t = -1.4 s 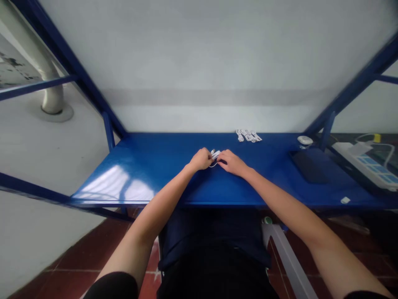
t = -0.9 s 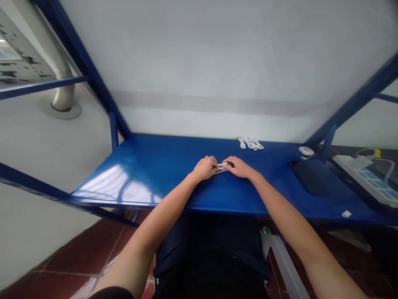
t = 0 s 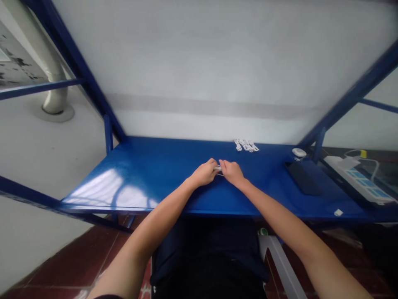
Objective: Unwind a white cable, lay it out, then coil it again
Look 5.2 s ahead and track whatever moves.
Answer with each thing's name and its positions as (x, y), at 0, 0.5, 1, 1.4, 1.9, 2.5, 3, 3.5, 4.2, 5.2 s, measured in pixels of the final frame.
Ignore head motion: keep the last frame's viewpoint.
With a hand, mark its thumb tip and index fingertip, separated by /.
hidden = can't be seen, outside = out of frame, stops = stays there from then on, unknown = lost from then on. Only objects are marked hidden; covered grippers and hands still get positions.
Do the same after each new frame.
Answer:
white cable: (219, 169) (230, 164) (223, 162) (221, 159) (231, 165) (233, 167) (232, 161) (228, 156) (223, 158) (236, 164)
left hand: (218, 170)/(219, 171) (229, 155)/(229, 158) (221, 154)/(219, 162) (218, 153)/(219, 159) (232, 166)/(227, 163) (231, 170)/(228, 168) (231, 165)/(226, 168) (228, 160)/(225, 166) (225, 156)/(222, 163) (236, 165)/(233, 173)
right hand: (220, 162)/(221, 169) (232, 151)/(229, 162) (224, 149)/(224, 159) (223, 149)/(226, 161) (224, 155)/(232, 164) (224, 160)/(235, 166) (268, 155)/(270, 156) (255, 159)/(253, 161) (229, 165)/(226, 168) (232, 165)/(231, 165)

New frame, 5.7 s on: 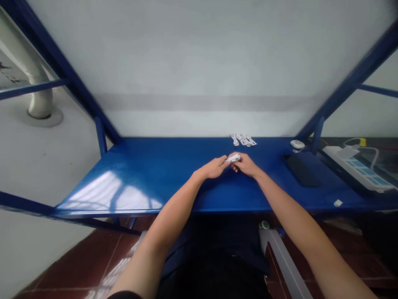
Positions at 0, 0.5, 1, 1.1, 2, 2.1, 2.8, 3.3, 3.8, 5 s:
white cable: (232, 159) (228, 157) (229, 158) (228, 158) (229, 157) (228, 157) (226, 155) (224, 156) stops
left hand: (230, 161)/(228, 166) (227, 158)/(226, 164) (225, 162)/(224, 163) (225, 163)/(224, 163) (227, 157)/(226, 163) (227, 157)/(226, 162) (226, 155)/(225, 160) (226, 156)/(225, 160) (228, 157)/(225, 161) (224, 156)/(223, 160)

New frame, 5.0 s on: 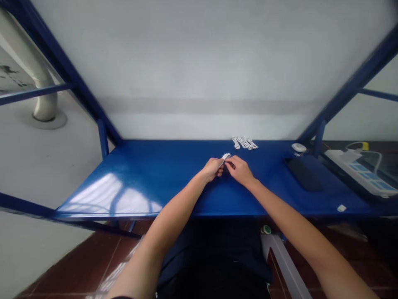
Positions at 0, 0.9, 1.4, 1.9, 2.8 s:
white cable: (224, 159) (224, 160) (225, 160) (226, 162) (213, 159)
small dark twist tie: hidden (226, 160) (226, 160) (222, 162) (214, 159)
left hand: (225, 159)/(225, 163) (224, 159)/(222, 165) (225, 159)/(224, 165) (223, 162)/(223, 165) (211, 160)/(211, 157)
right hand: (227, 163)/(224, 163) (226, 165)/(226, 164) (228, 162)/(225, 164) (230, 161)/(230, 157) (220, 157)/(217, 158)

